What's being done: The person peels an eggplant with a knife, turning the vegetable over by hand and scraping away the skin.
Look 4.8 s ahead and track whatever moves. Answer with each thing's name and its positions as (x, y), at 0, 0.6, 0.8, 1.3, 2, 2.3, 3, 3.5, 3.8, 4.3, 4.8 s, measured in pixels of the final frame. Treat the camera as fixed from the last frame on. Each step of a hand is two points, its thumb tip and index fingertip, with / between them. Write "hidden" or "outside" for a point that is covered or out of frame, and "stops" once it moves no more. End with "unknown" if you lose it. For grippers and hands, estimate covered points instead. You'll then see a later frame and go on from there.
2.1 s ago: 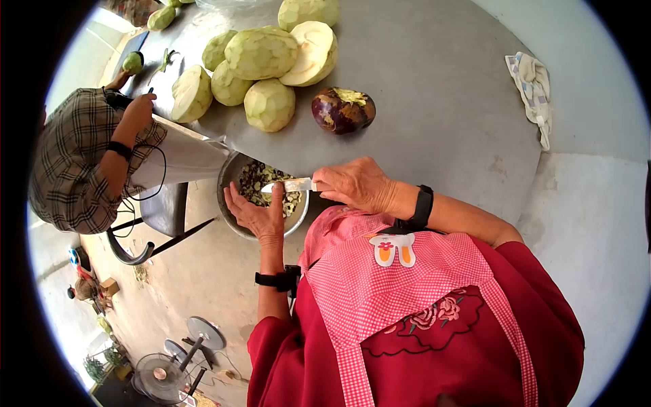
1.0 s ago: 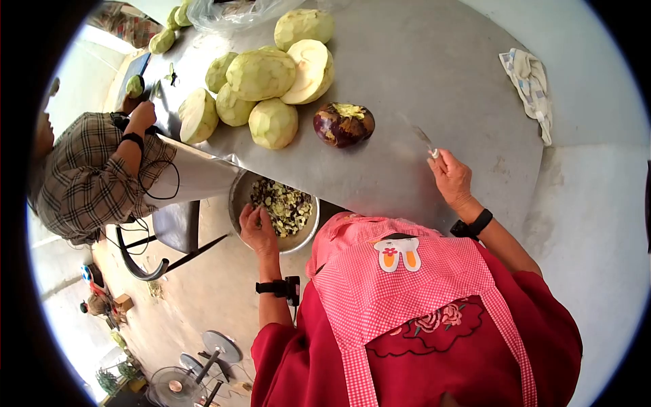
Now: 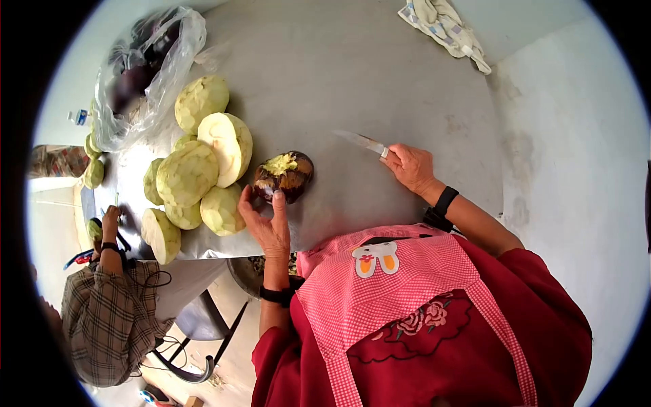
partly peeled purple eggplant: (284, 177) (297, 184) (301, 185) (317, 189) (322, 189) stops
small kitchen knife: (369, 144) (371, 149) (345, 167) (342, 184) (349, 186) (351, 185) (354, 179) (378, 147) (358, 181) (358, 182) (362, 178)
left hand: (277, 191)/(245, 185) (324, 194)/(269, 177) (326, 193)/(272, 178) (342, 201)/(290, 173) (347, 201)/(296, 176) (348, 200)/(298, 173) (346, 196)/(301, 172) (348, 203)/(303, 173) stops
right hand: (382, 156)/(393, 149) (379, 162)/(385, 153) (365, 176)/(368, 165) (364, 186)/(364, 175) (368, 193)/(365, 180) (371, 194)/(367, 185) (372, 188)/(370, 174) (394, 157)/(393, 154) (377, 188)/(377, 181) (377, 188)/(374, 178) (379, 182)/(374, 176)

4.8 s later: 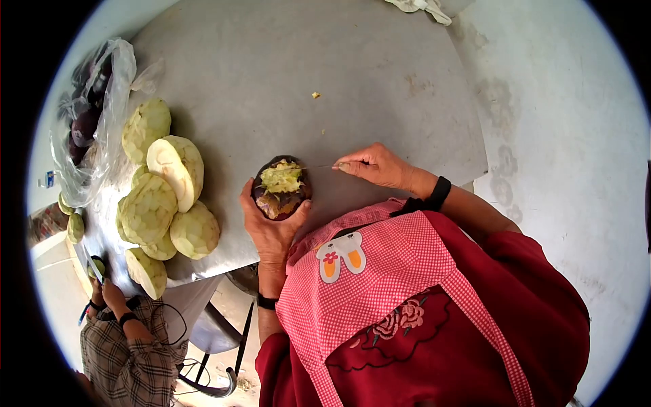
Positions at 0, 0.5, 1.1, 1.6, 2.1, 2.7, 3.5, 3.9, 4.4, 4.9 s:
partly peeled purple eggplant: (282, 187) (279, 187) (283, 188) (275, 187) (270, 184) (268, 184) (270, 183) (265, 182) stops
small kitchen knife: (322, 167) (326, 169) (323, 161) (324, 168) (322, 169) (313, 160) (320, 160) (319, 148) (329, 169) (325, 165)
left hand: (308, 198)/(253, 177) (305, 197)/(251, 178) (309, 202)/(255, 178) (295, 197)/(243, 180) (301, 191)/(233, 178) (294, 195)/(233, 173) (286, 203)/(233, 162) (296, 201)/(223, 171) (294, 191)/(226, 167) (290, 197)/(232, 162)
right hand: (341, 168)/(335, 161) (345, 174)/(339, 165) (347, 157)/(338, 141) (346, 169)/(341, 157) (344, 173)/(340, 159) (339, 157)/(328, 144) (339, 153)/(336, 163) (343, 154)/(336, 161) (350, 172)/(344, 158) (346, 167)/(340, 153)

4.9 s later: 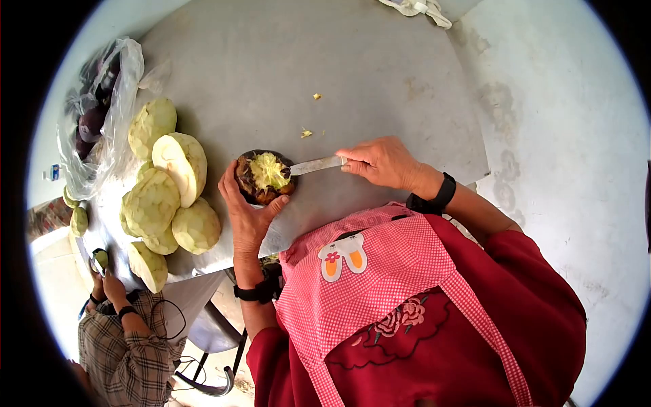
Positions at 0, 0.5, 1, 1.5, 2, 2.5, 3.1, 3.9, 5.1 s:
small kitchen knife: (324, 164) (318, 157) (316, 159) (320, 161) (317, 153) (322, 165) (309, 178) (320, 166) (315, 156)
left hand: (289, 195)/(234, 159) (288, 191)/(236, 154) (286, 198)/(234, 153) (299, 177)/(230, 158) (294, 179)/(233, 155) (297, 183)/(242, 166) (306, 192)/(240, 170) (299, 195)/(240, 168) (288, 207)/(245, 159)
right hand: (344, 166)/(339, 152) (334, 158)/(330, 145) (334, 154)/(329, 163) (337, 165)/(333, 159) (337, 150)/(332, 144) (345, 166)/(338, 160) (333, 182)/(325, 170) (342, 171)/(334, 160) (335, 161)/(326, 147)

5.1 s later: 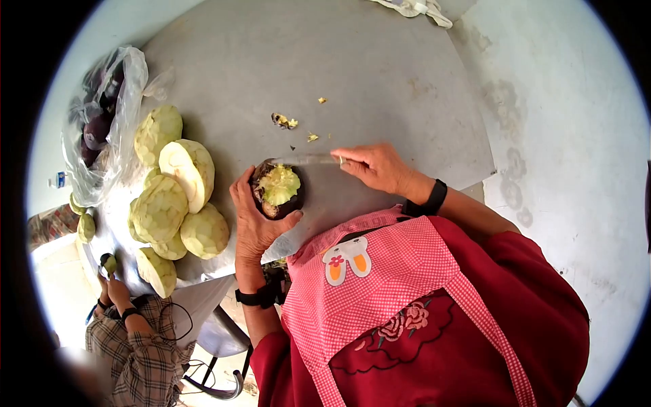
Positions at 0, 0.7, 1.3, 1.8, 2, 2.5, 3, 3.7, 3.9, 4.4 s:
partly peeled purple eggplant: (277, 188) (269, 186) (281, 190) (300, 201) (297, 199) (295, 200) (296, 201) (290, 204) stops
small kitchen knife: (321, 160) (311, 161) (329, 174) (332, 181) (333, 172) (331, 172) (336, 158) (333, 181) (328, 180) (325, 169)
left hand: (296, 211)/(252, 164) (284, 206)/(247, 164) (307, 198)/(250, 181) (325, 205)/(268, 194) (322, 203)/(266, 192) (318, 207)/(266, 193) (319, 210)/(267, 190) (308, 212)/(257, 201) (310, 207)/(260, 198) (301, 209)/(261, 190)
right hand: (342, 165)/(332, 151) (331, 167)/(323, 153) (349, 175)/(339, 166) (355, 179)/(342, 169) (354, 174)/(344, 162) (351, 173)/(339, 163) (356, 156)/(349, 145) (356, 177)/(343, 166) (351, 178)/(339, 168) (348, 165)/(336, 153)

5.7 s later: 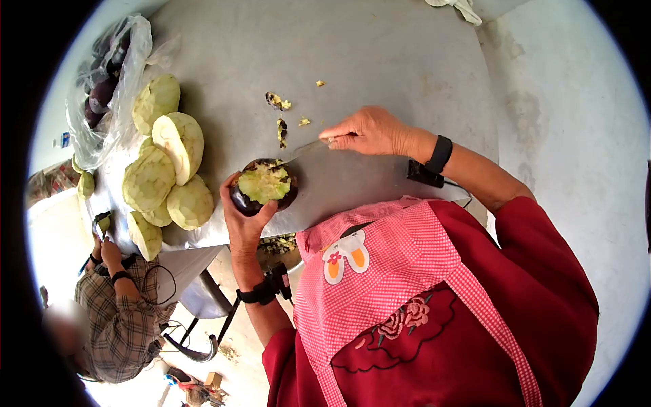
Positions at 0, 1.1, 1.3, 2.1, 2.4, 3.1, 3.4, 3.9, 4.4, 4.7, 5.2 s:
small kitchen knife: (310, 148) (316, 152) (329, 153) (327, 145) (323, 166) (304, 156) (317, 144) (307, 167) (301, 156) (304, 164) (297, 153)
left hand: (274, 199)/(240, 173) (270, 198)/(233, 174) (269, 198)/(233, 174) (269, 196)/(231, 173) (258, 191)/(227, 176) (247, 187)/(227, 172) (250, 190)/(226, 175) (246, 194)/(226, 174) (242, 191)/(227, 170) stops
right hand: (334, 145)/(322, 134) (333, 157)/(326, 144) (348, 160)/(341, 150) (349, 151)/(339, 136) (352, 164)/(334, 154) (327, 158)/(310, 150) (334, 148)/(322, 146) (337, 161)/(319, 158) (330, 152)/(312, 148) (337, 158)/(319, 156) (327, 152)/(311, 149)

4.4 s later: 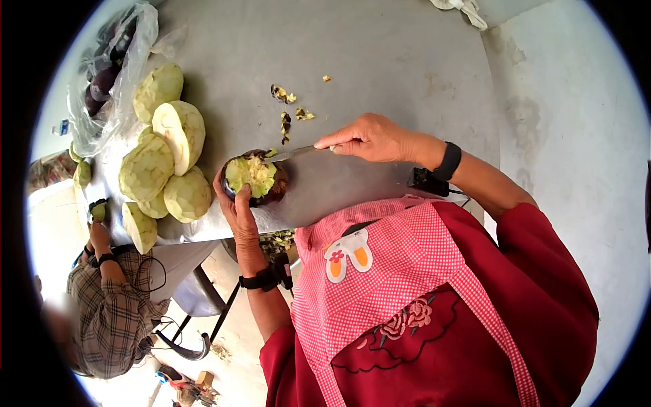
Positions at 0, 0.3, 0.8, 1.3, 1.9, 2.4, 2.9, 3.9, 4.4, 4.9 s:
partly peeled purple eggplant: (254, 179) (255, 178) (254, 177) (254, 177) (254, 177) (253, 177) (257, 177) (270, 179) stops
small kitchen knife: (305, 150) (307, 157) (300, 147) (312, 141) (298, 156) (297, 149) (292, 145) (290, 162) (296, 157) (290, 171)
left hand: (242, 184)/(228, 162) (243, 183)/(226, 163) (243, 181)/(227, 160) (239, 182)/(225, 164) (239, 181)/(229, 164) (238, 180)/(227, 164) (244, 178)/(229, 166) (281, 176)/(233, 170) (286, 178)/(235, 173) (290, 183)/(234, 177)
right hand: (334, 147)/(316, 142) (342, 153)/(323, 150) (331, 147)/(315, 143) (332, 143)/(315, 137) (329, 155)/(311, 150) (320, 147)/(303, 143) (313, 154)/(297, 143) (323, 168)/(304, 161) (333, 163)/(315, 155) (327, 175)/(308, 167)

